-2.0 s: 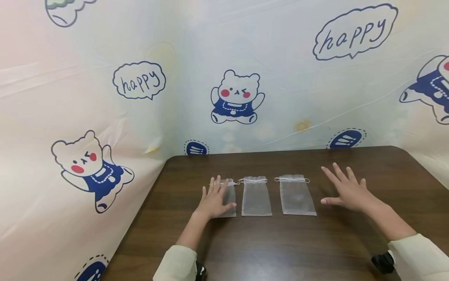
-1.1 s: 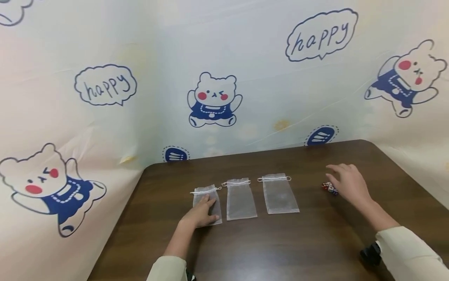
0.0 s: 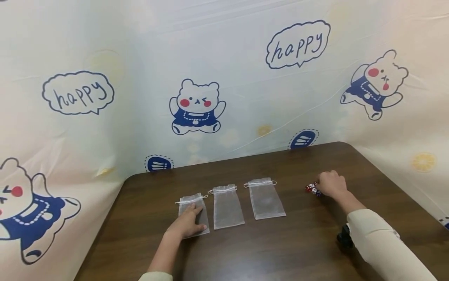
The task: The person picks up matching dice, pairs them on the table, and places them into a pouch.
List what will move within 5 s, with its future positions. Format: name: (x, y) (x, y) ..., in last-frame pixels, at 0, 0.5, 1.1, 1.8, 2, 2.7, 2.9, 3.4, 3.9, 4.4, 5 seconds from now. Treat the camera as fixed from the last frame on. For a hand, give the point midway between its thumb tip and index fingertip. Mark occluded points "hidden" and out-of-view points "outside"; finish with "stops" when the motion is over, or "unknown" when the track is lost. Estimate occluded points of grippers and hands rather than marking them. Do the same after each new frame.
red die with white pips: hidden (313, 181) (283, 196) (267, 228) (266, 232) stops
right hand: (311, 186) (306, 182) (277, 200) (261, 230) (260, 235) (274, 199) (286, 188) (300, 185) (301, 187) (302, 187) (298, 185)

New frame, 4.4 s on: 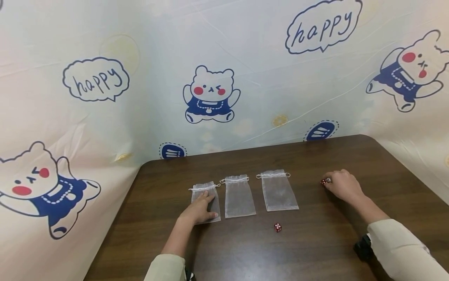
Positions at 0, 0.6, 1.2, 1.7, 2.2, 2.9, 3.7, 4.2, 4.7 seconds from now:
sheer white drawstring pouch: (206, 202) (206, 202) (206, 202) (206, 202) (206, 202) (206, 202) (205, 201) (209, 195) (236, 195)
red die with white pips: (323, 181) (320, 179) (306, 186) (294, 204) (289, 216) (288, 222) stops
right hand: (317, 182) (314, 180) (299, 187) (289, 205) (283, 217) (282, 224) (283, 215) (281, 213) (276, 210)

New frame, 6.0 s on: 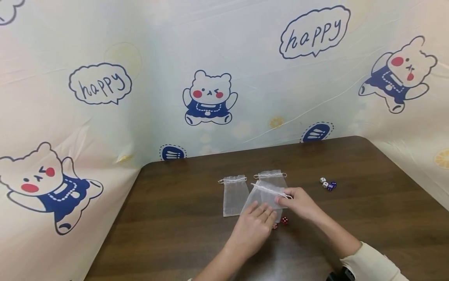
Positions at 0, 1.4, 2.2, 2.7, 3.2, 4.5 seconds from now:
sheer white drawstring pouch: (263, 203) (271, 209) (266, 206) (261, 202) (259, 202) (258, 209)
red die with white pips: (285, 221) (285, 221) (285, 221) (285, 221) (285, 221) (280, 180)
left hand: (267, 218) (256, 204) (250, 201) (243, 197) (243, 198) (245, 205)
right hand: (270, 200) (277, 206) (274, 205) (275, 214) (278, 224) (274, 184)

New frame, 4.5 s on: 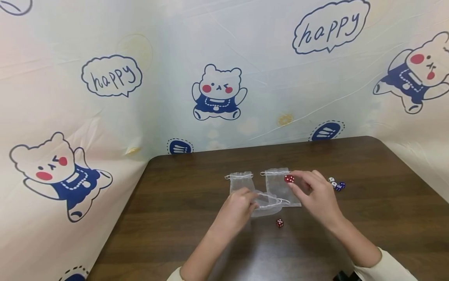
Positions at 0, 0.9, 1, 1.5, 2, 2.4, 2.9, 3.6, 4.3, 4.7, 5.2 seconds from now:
red die with white pips: (279, 223) (279, 223) (279, 223) (279, 223) (279, 223) (279, 223) (279, 223) (279, 223) (280, 224) (293, 210) (298, 190)
red die with white pips: (289, 179) (264, 218) (261, 212) (259, 209) (258, 211) (257, 210) (257, 210) (258, 211) stops
left hand: (253, 202) (255, 202) (252, 199) (248, 196) (246, 197) (244, 195) (245, 197) stops
right hand: (283, 182) (268, 192) (267, 190) (275, 192) (278, 195) (275, 201) (274, 207) (273, 218) (275, 225) (287, 212) (294, 194)

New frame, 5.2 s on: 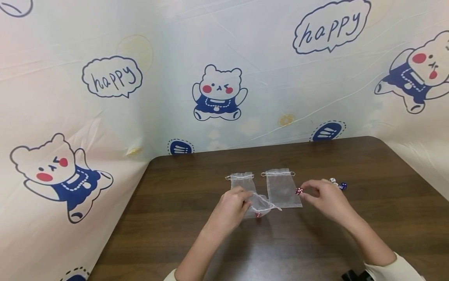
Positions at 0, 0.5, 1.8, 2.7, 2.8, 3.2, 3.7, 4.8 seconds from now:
sheer white drawstring pouch: (259, 207) (260, 207) (264, 207) (262, 206) (263, 206) (261, 204) (263, 205) (269, 212)
red die with white pips: (299, 190) (300, 180) (274, 190) (266, 212) (268, 212) (262, 209) (265, 211) (279, 219)
red die with white pips: (258, 215) (259, 216) (263, 216) (260, 214) (261, 214) (255, 211) (259, 212) (274, 221)
right hand: (295, 195) (296, 184) (270, 192) (274, 189) (275, 189) (280, 198) (270, 213) (281, 199)

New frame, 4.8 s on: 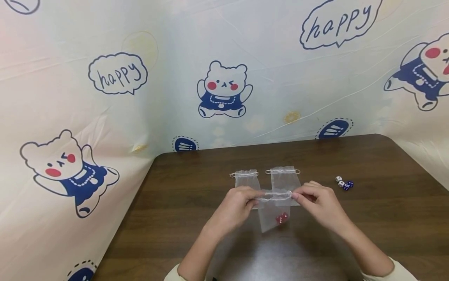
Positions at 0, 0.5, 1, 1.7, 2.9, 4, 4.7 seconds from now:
sheer white drawstring pouch: (274, 210) (272, 204) (274, 201) (271, 198) (211, 199) (211, 194) (203, 197)
red die with white pips: (284, 217) (281, 212) (284, 212) (280, 207) (222, 208) (215, 206) hidden
red die with white pips: (279, 219) (276, 213) (278, 214) (275, 209) (217, 209) (210, 208) hidden
left hand: (256, 198) (247, 188) (243, 188) (232, 183) (170, 185) (189, 193) (222, 175)
right hand: (286, 197) (291, 193) (301, 188) (308, 186) (236, 188) (220, 201) (266, 186)

